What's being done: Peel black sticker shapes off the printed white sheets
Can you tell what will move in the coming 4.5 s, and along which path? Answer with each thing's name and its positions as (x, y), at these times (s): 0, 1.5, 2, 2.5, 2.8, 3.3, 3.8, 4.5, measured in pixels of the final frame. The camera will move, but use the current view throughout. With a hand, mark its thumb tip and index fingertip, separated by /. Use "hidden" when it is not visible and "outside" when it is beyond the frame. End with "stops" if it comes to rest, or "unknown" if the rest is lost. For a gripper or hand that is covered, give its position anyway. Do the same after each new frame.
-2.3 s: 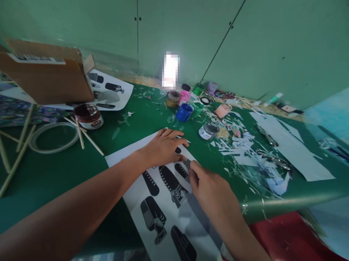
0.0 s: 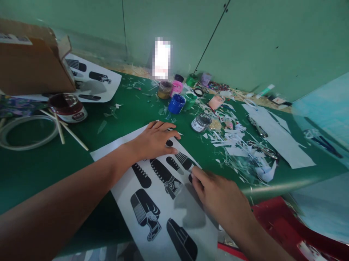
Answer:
white sheet printed with black shapes: (156, 188) (156, 188) (156, 188) (158, 191) (158, 185) (158, 181) stops
green and black craft knife: hidden (204, 165) (204, 161) (205, 160) (205, 165) (200, 167) (212, 161) (198, 158)
left hand: (177, 151)/(179, 139) (176, 157)/(180, 138) (176, 157)/(182, 137) (179, 161)/(185, 157) (182, 164)/(181, 154) (182, 161)/(183, 156) (178, 152)/(186, 158) (178, 154)/(184, 156)
right hand: (197, 177)/(195, 180) (200, 164)/(199, 168) (200, 160)/(202, 165) (202, 162)/(200, 164) (199, 165)/(198, 160) (196, 164)/(198, 162) (206, 157)/(203, 156) (197, 157)/(199, 160)

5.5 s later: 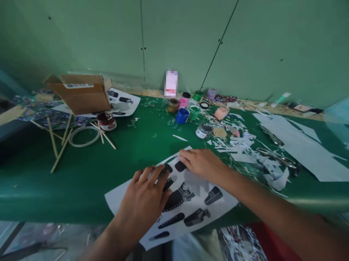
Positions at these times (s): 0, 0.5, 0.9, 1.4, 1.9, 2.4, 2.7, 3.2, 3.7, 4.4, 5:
white sheet printed with black shapes: (174, 197) (170, 197) (170, 197) (170, 197) (170, 197) (170, 197) (170, 197) (170, 197) (170, 197) (170, 197) (165, 193)
left hand: (167, 186)/(169, 172) (168, 186)/(170, 174) (168, 185)/(171, 175) (168, 185)/(172, 175) (168, 185)/(172, 175) (168, 184)/(172, 174) (168, 184)/(172, 175) (164, 181)/(171, 175) (163, 181)/(171, 175) (163, 181)/(171, 176) (162, 170)/(166, 165)
right hand: (181, 158)/(183, 161) (174, 164)/(181, 168) (174, 165)/(181, 168) (175, 165)/(181, 169) (179, 168)/(181, 171) (180, 170)/(182, 174) (182, 172)/(182, 177) (183, 172)/(182, 178) (184, 173)/(183, 182) (187, 180)/(186, 188) (180, 155)/(183, 157)

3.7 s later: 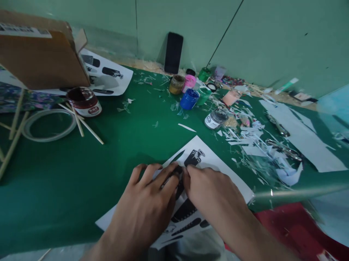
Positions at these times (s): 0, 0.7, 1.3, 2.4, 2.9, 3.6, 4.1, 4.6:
white sheet printed with black shapes: (176, 199) (176, 199) (172, 196) (178, 197) (178, 197) (167, 195) (158, 170) (158, 170)
black striped sticker cutout: (176, 170) (176, 170) (176, 170) (171, 160) (164, 155) (163, 140) (151, 114) (155, 106)
left hand: (171, 186)/(180, 177) (172, 186)/(180, 177) (169, 171)/(172, 162) (168, 157)/(166, 157) (164, 149)/(162, 143) (160, 139)/(167, 131) (153, 114)/(159, 110) (153, 104)/(156, 96)
right hand: (195, 173)/(192, 182) (198, 180)/(196, 188) (188, 150)/(191, 151) (193, 149)/(192, 151) (192, 150)/(193, 154) (193, 146)/(191, 141) (189, 135)/(185, 133) (164, 105)/(164, 109)

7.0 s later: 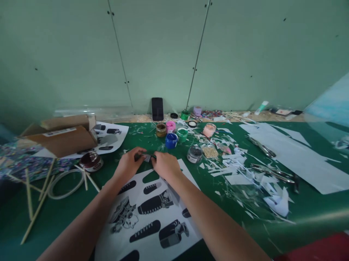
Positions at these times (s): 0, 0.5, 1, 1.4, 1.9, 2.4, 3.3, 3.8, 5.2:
white sheet printed with black shapes: (147, 212) (147, 212) (147, 212) (147, 212) (147, 212) (147, 212) (147, 212) (147, 212) (164, 210)
black striped sticker cutout: (146, 157) (146, 158) (145, 158) (137, 153) (112, 149) (153, 162) hidden hidden hidden
blue paint jar: (171, 141) (171, 141) (171, 141) (171, 141) (171, 141) (171, 141) (158, 139) (165, 144) (166, 145)
grey paint jar with white label: (195, 154) (195, 154) (195, 154) (195, 154) (195, 154) (195, 154) (195, 154) (195, 154) (199, 148)
left hand: (145, 155)/(146, 153) (108, 112)/(112, 108) (114, 126)/(120, 124) (97, 143)/(102, 141) (89, 149)/(94, 148) (142, 142)/(144, 131) (160, 144)/(154, 136) (166, 150)/(162, 139) (152, 205)/(157, 184)
right hand: (153, 158)/(155, 160) (151, 161)/(152, 161) (150, 161)/(151, 161) (142, 155)/(144, 155) (113, 152)/(119, 151) (160, 163)/(162, 165) (173, 152)/(174, 155) (179, 184)/(173, 172) (193, 154)/(200, 151)

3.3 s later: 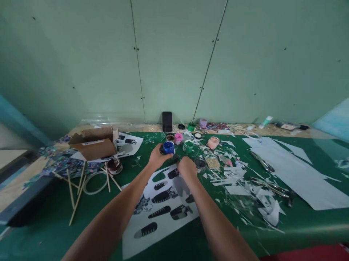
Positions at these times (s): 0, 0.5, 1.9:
white sheet printed with black shapes: (161, 203) (161, 203) (174, 209)
blue paint jar: (168, 149) (174, 153) (175, 155)
grey paint jar with white label: (198, 164) (198, 164) (204, 159)
left hand: (171, 154)/(166, 146) (175, 159)/(172, 148) (164, 204)/(167, 188)
right hand: (181, 161)/(181, 163) (186, 189)/(181, 178) (198, 164)/(205, 161)

